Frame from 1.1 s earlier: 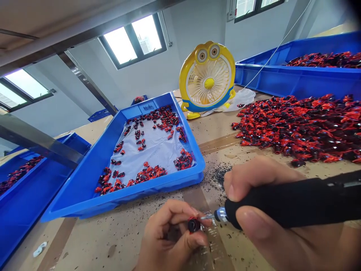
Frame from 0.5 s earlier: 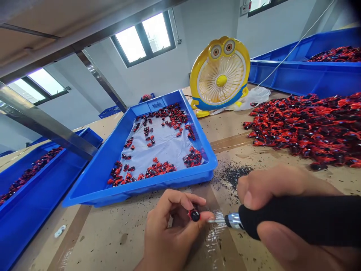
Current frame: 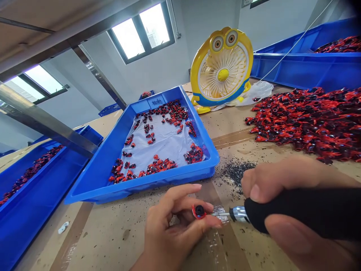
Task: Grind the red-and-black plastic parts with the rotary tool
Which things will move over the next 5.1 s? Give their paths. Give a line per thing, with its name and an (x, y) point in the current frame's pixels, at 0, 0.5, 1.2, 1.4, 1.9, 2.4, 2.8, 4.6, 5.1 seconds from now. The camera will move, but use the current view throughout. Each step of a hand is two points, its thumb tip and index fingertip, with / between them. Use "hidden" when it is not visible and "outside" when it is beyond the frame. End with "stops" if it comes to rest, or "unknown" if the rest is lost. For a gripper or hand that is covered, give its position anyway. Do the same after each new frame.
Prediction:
black rotary tool: (305, 213) (316, 200) (313, 208) hidden (318, 217) (325, 220) (318, 229) (333, 220) (291, 194)
small red-and-black plastic part: (199, 212) (184, 192) (199, 203) (202, 204) (206, 211) (206, 213) (207, 216) (200, 203) (211, 139)
left hand: (220, 217)/(202, 198) (189, 190)/(193, 180) (200, 205)/(207, 196) (207, 208)/(207, 194) (214, 216)/(207, 200) (209, 215)/(207, 202) (210, 218)/(209, 204) (198, 202)/(200, 192) (219, 143)/(215, 140)
right hand: (264, 217)/(258, 201) (263, 193)/(255, 186) (248, 204)/(255, 192) unknown

